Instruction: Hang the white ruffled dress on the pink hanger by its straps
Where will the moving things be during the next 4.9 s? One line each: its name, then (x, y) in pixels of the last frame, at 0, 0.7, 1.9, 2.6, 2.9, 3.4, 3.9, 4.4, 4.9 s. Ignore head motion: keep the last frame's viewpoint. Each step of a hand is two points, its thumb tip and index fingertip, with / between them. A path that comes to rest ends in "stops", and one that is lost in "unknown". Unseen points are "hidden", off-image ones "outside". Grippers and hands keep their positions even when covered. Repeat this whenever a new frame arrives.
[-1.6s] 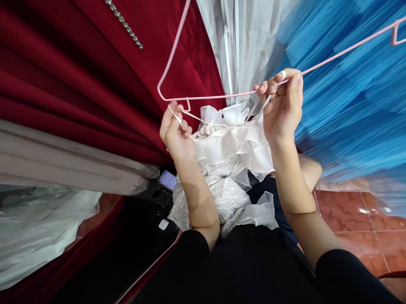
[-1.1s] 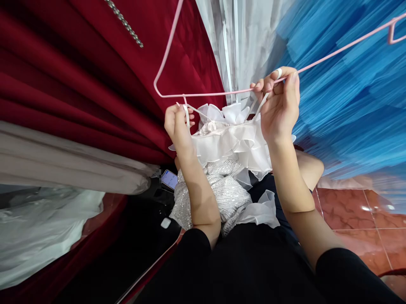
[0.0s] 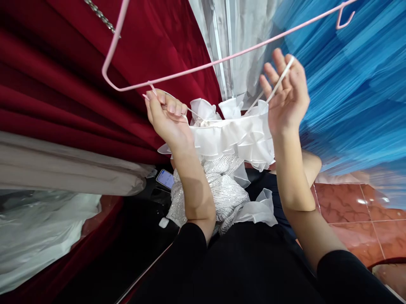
pink clothes hanger: (213, 63) (216, 65) (226, 61) (223, 58) (223, 73) (226, 85) (231, 87) (223, 81) (215, 89)
white ruffled dress: (225, 156) (225, 152) (228, 154) (220, 157) (222, 157) (220, 163) (218, 160) (216, 166) (219, 165)
left hand: (147, 87)/(163, 103) (121, 87)/(139, 103) (127, 85)/(144, 102) (125, 86)/(141, 103) (128, 90)/(143, 107) (103, 113)/(141, 127) (72, 107)/(71, 92) (144, 86)/(169, 77) (116, 86)/(173, 101)
right hand: (298, 66)/(296, 56) (370, 28)/(380, 11) unknown

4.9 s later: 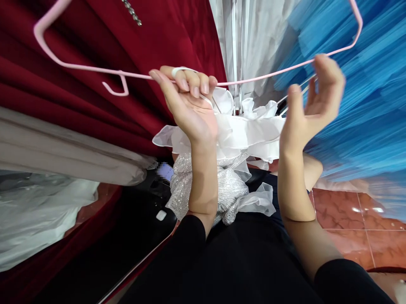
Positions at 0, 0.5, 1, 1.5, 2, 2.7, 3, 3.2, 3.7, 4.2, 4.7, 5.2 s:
pink clothes hanger: (232, 83) (227, 87) (222, 88) (230, 90) (232, 86) (245, 78) (245, 80) (246, 80) (242, 81) (241, 82) (235, 84) (231, 86)
white ruffled dress: (227, 160) (227, 160) (226, 158) (227, 158) (225, 162) (223, 158) (220, 158) (219, 159) (222, 159) (222, 161) (224, 162) (226, 155)
left hand: (134, 71)/(187, 92) (127, 68)/(182, 91) (135, 61)/(181, 88) (146, 63)/(185, 87) (165, 64)/(192, 88) (164, 96)/(163, 77) (158, 92)/(158, 77) (165, 93)/(166, 89) (161, 94)/(152, 86) (204, 84)/(212, 83) (192, 74)/(199, 81) (169, 65)/(182, 81)
right hand: (297, 90)/(313, 62) (319, 96)/(301, 108) (368, 59)/(339, 71) (322, 72)/(315, 82) (267, 75)/(266, 73) (307, 35)/(283, 67) (308, 36)/(280, 69) (294, 46)/(281, 68) (299, 43)/(274, 71) (297, 43)/(273, 72) (278, 60)/(266, 76) (339, 66)/(342, 53)

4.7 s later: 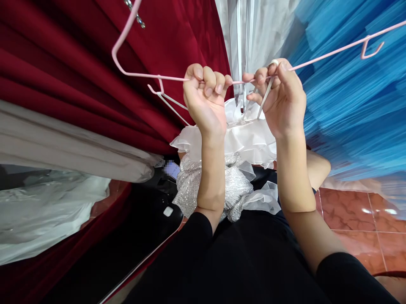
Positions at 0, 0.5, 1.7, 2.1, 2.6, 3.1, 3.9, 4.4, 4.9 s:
pink clothes hanger: (240, 82) (235, 84) (238, 82) (237, 83) (239, 92) (247, 83) stops
left hand: (197, 74)/(204, 80) (175, 66)/(188, 81) (179, 71)/(190, 80) (183, 66)/(188, 77) (193, 77)/(201, 85) (160, 91)/(160, 78) (205, 90)/(201, 91) (178, 98)/(176, 104) (135, 83)/(144, 79)
right hand: (285, 56)/(271, 73) (349, 60)/(352, 45) (339, 74)/(362, 50) (245, 87)/(245, 78) (288, 65)/(274, 92) (293, 54)/(280, 87) (283, 62)/(274, 85) (293, 53)/(275, 82) (303, 46)/(277, 80)

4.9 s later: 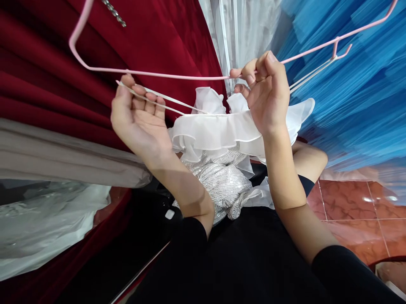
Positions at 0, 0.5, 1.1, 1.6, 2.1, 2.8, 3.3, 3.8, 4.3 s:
pink clothes hanger: (230, 78) (238, 79) (232, 79) (225, 75) (220, 78) (213, 81) (208, 82) (221, 82) (218, 82)
white ruffled dress: (222, 154) (221, 147) (223, 154) (228, 154) stops
left hand: (119, 87)/(128, 82) (76, 93)/(80, 75) (177, 97)/(171, 80) (144, 74)/(186, 83) (134, 71)/(175, 85) (120, 72)/(166, 85) (116, 74)/(168, 87) (144, 69)/(171, 89) (145, 69)/(172, 90)
right hand: (283, 37)/(262, 74) (290, 32)/(270, 72) (274, 42)/(264, 73) (267, 63)/(266, 67) unknown

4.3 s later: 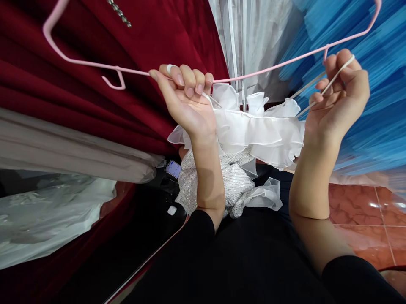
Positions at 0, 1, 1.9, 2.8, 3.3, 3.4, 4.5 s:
pink clothes hanger: (225, 80) (229, 83) (226, 83) (223, 73) stops
white ruffled dress: (233, 152) (238, 152) (232, 155) (216, 154) (220, 152) (221, 152) (224, 154)
left hand: (153, 66)/(178, 88) (151, 65)/(175, 87) (147, 72)/(183, 87) (111, 75)/(116, 60) (79, 79)/(74, 59) (81, 79)/(70, 57) (160, 105)/(156, 100)
right hand: (346, 72)/(342, 55) (345, 66)/(343, 61) (243, 87)/(242, 82) (228, 75)/(232, 82) (232, 70)/(231, 79) (231, 70)/(231, 80) (237, 72)/(231, 81)

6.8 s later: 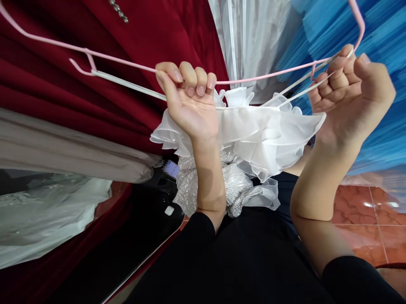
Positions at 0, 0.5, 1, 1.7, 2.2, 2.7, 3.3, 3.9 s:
pink clothes hanger: (219, 83) (220, 82) (228, 85) (235, 77) (237, 77) (236, 76) (244, 75) (244, 75)
white ruffled dress: (233, 150) (225, 156) (229, 161) (226, 158) (225, 158) (223, 159) stops
left hand: (141, 68)/(180, 82) (160, 69)/(188, 78) (174, 76)/(191, 88) (166, 101)/(143, 89) (130, 89)/(135, 83) (125, 93)/(114, 87) (137, 86)/(142, 86) (112, 85)/(121, 93)
right hand: (354, 62)/(343, 53) (315, 94)/(326, 80) (241, 85)/(245, 82) (249, 70)/(257, 77) (254, 68)/(261, 74) (256, 68)/(262, 73) (264, 65)/(276, 70) (260, 67)/(270, 73)

